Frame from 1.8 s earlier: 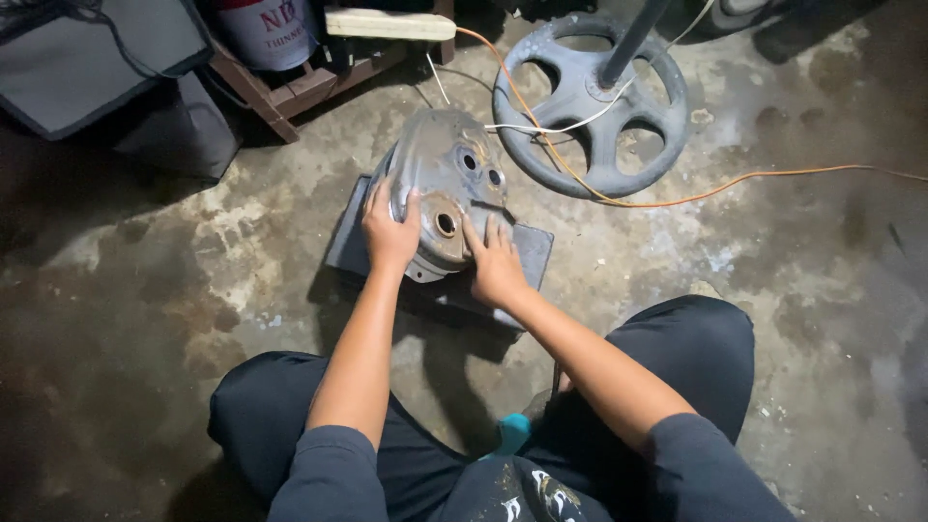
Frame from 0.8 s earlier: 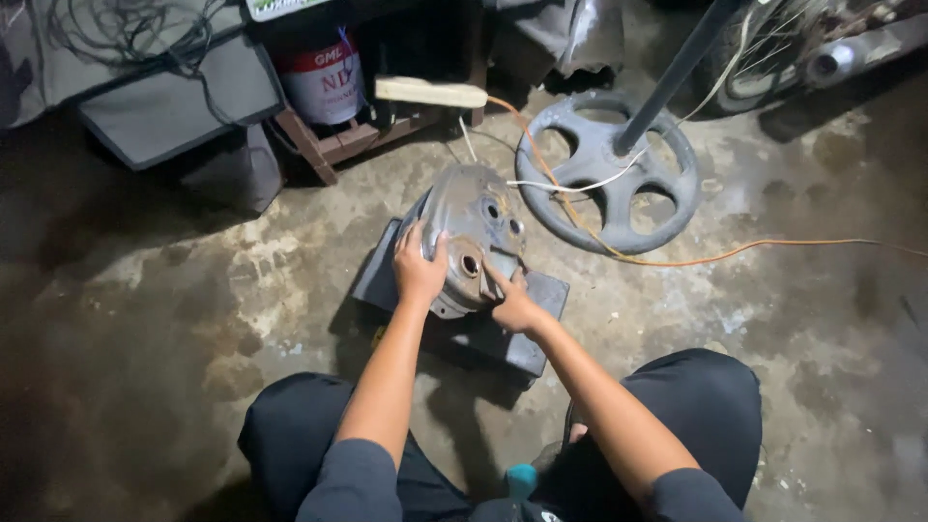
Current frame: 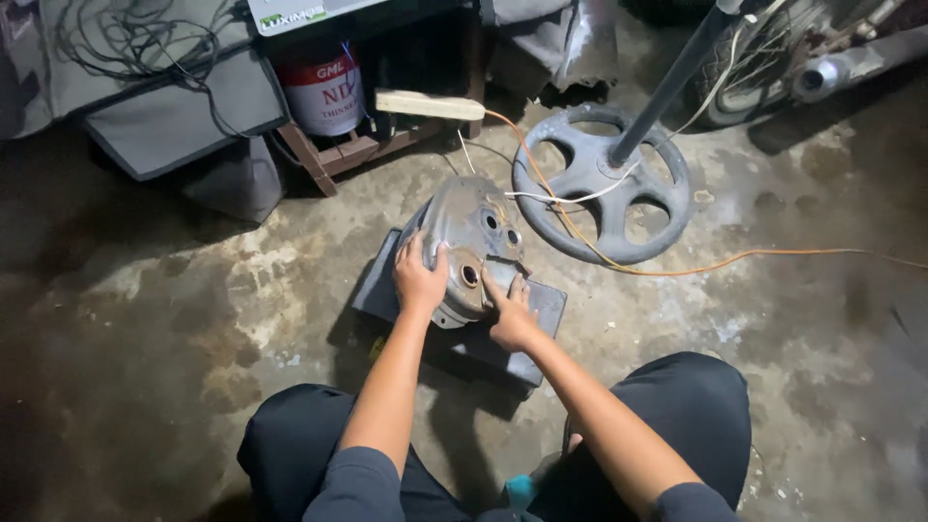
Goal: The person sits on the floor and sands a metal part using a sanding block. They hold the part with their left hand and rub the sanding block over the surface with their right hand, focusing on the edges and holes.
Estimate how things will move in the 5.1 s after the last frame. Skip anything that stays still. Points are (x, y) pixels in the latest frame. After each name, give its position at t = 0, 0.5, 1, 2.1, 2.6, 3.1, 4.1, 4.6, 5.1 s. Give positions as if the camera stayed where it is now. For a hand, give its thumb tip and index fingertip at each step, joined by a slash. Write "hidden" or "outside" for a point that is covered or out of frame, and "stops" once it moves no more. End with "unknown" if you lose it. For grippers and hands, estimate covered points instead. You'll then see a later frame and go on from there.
small dark sanding block: (503, 274) (501, 277) (515, 280) (506, 273) (514, 259) (497, 272) (509, 285) (504, 278) (503, 285)
right hand: (503, 331)/(484, 273) (492, 303)/(494, 284) (502, 325)/(488, 280) (491, 309)/(493, 278) (505, 323)/(485, 283) stops

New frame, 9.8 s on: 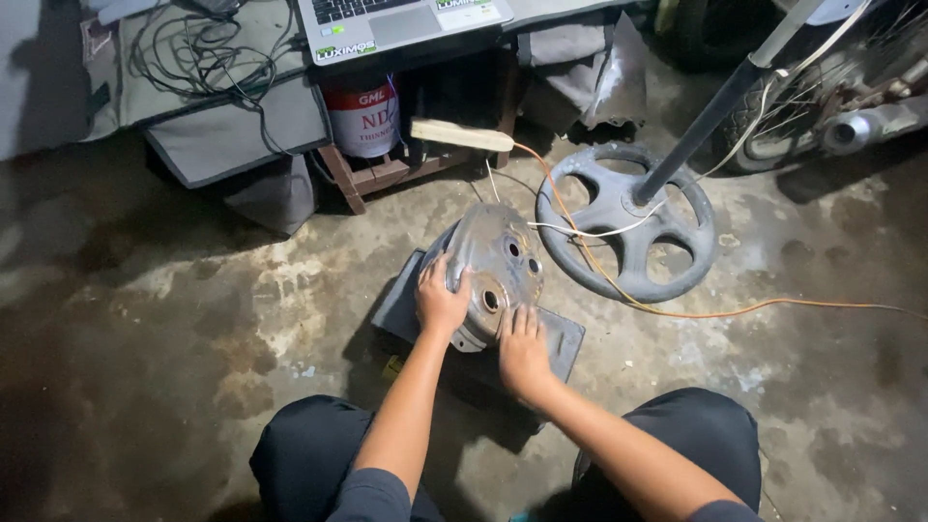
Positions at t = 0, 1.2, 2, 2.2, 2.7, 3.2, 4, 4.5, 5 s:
right hand: (510, 340)/(508, 309) (518, 329)/(508, 297) (520, 322)/(509, 293) (515, 332)/(507, 307) (514, 333)/(506, 302) (519, 325)/(507, 291) (519, 328)/(506, 295) (513, 336)/(503, 308) (517, 330)/(506, 297)

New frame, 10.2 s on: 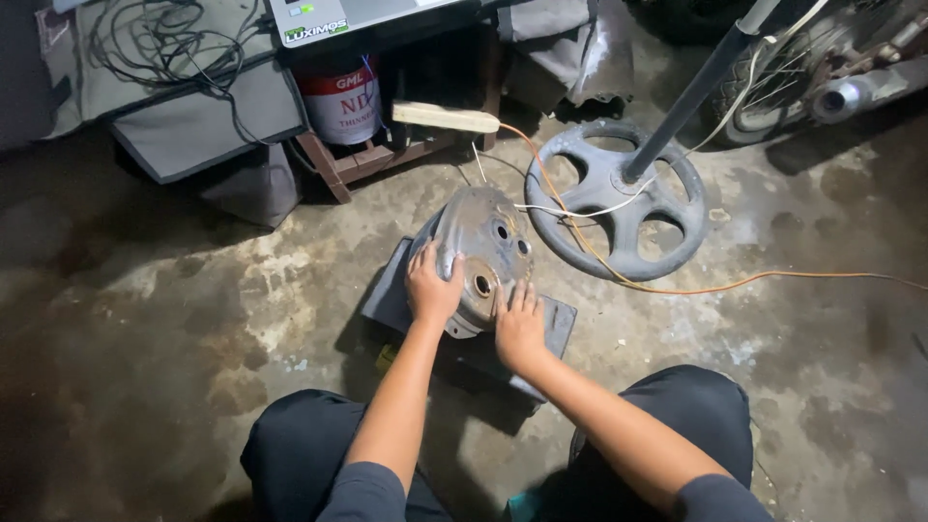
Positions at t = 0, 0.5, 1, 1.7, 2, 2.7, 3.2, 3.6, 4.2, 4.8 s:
small dark sanding block: (519, 290) (521, 282) (516, 292) (518, 291) (524, 291) (521, 289) (519, 280) (520, 287) (514, 295) (502, 301)
left hand: (462, 258)/(442, 241) (460, 258)/(440, 242) (460, 257)/(440, 242) (460, 258)/(440, 242) (460, 260)/(440, 245) (461, 264)/(438, 248) (460, 264)/(437, 246) (461, 263)/(437, 245) (468, 263)/(439, 242) (465, 317)/(442, 249)

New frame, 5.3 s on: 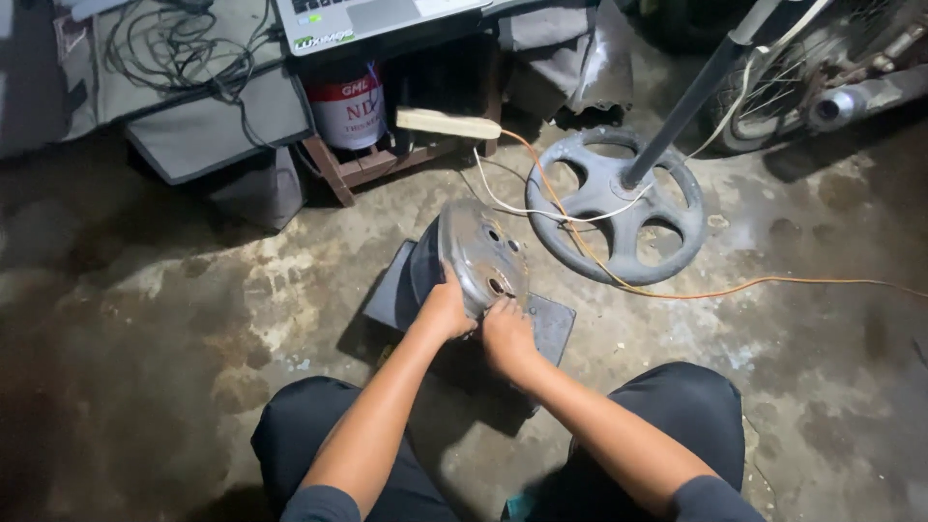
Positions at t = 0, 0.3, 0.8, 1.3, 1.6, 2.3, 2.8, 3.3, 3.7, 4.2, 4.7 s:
right hand: (500, 316)/(507, 299) (502, 308)/(506, 309) (496, 312)/(504, 311) (502, 313)/(510, 311) (497, 314)/(502, 312) (496, 311)/(507, 306) (491, 314)/(499, 304) (498, 315)/(507, 315) (496, 321)/(504, 317) (501, 316)/(508, 316) (511, 310)/(518, 307)

